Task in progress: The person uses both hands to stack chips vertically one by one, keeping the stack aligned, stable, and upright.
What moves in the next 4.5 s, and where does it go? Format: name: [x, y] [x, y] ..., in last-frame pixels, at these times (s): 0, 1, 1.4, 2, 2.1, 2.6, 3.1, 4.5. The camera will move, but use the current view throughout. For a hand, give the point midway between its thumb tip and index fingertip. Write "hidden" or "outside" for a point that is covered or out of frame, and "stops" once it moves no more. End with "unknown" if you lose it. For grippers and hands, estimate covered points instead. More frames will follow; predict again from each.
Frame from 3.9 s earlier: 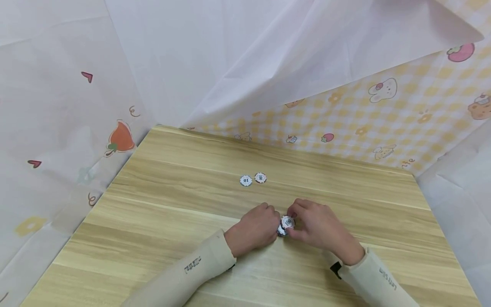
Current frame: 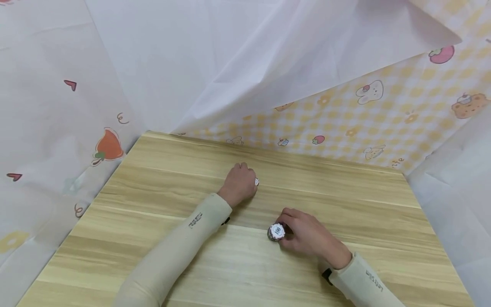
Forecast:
white 100 poker chip: [255, 182] [260, 198] [260, 202] [262, 208] [262, 209] [264, 214] [268, 218] [278, 229]
left hand: [248, 184] [252, 203] [252, 206] [254, 214] [255, 215] [257, 219] [263, 224] [273, 232]

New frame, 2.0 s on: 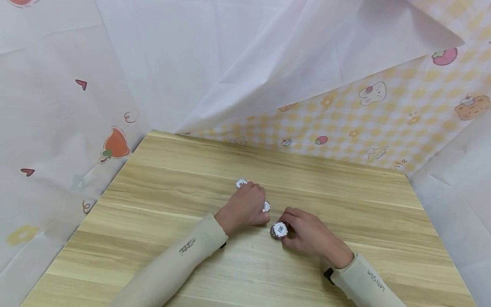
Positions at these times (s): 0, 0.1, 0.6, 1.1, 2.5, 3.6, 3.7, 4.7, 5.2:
white 100 poker chip: [265, 206] [265, 207] [267, 213] [271, 217] [281, 227] stops
left hand: [257, 212] [258, 213] [260, 217] [266, 222] [276, 230] [272, 226] [269, 223] [245, 191] [238, 186]

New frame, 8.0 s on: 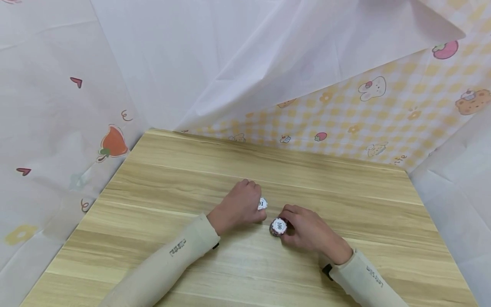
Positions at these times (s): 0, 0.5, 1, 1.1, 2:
white 10 poker chip: [262, 204] [268, 210] [274, 217] [274, 219] [279, 225]
left hand: [255, 208] [262, 214] [269, 221] [270, 222] [275, 227]

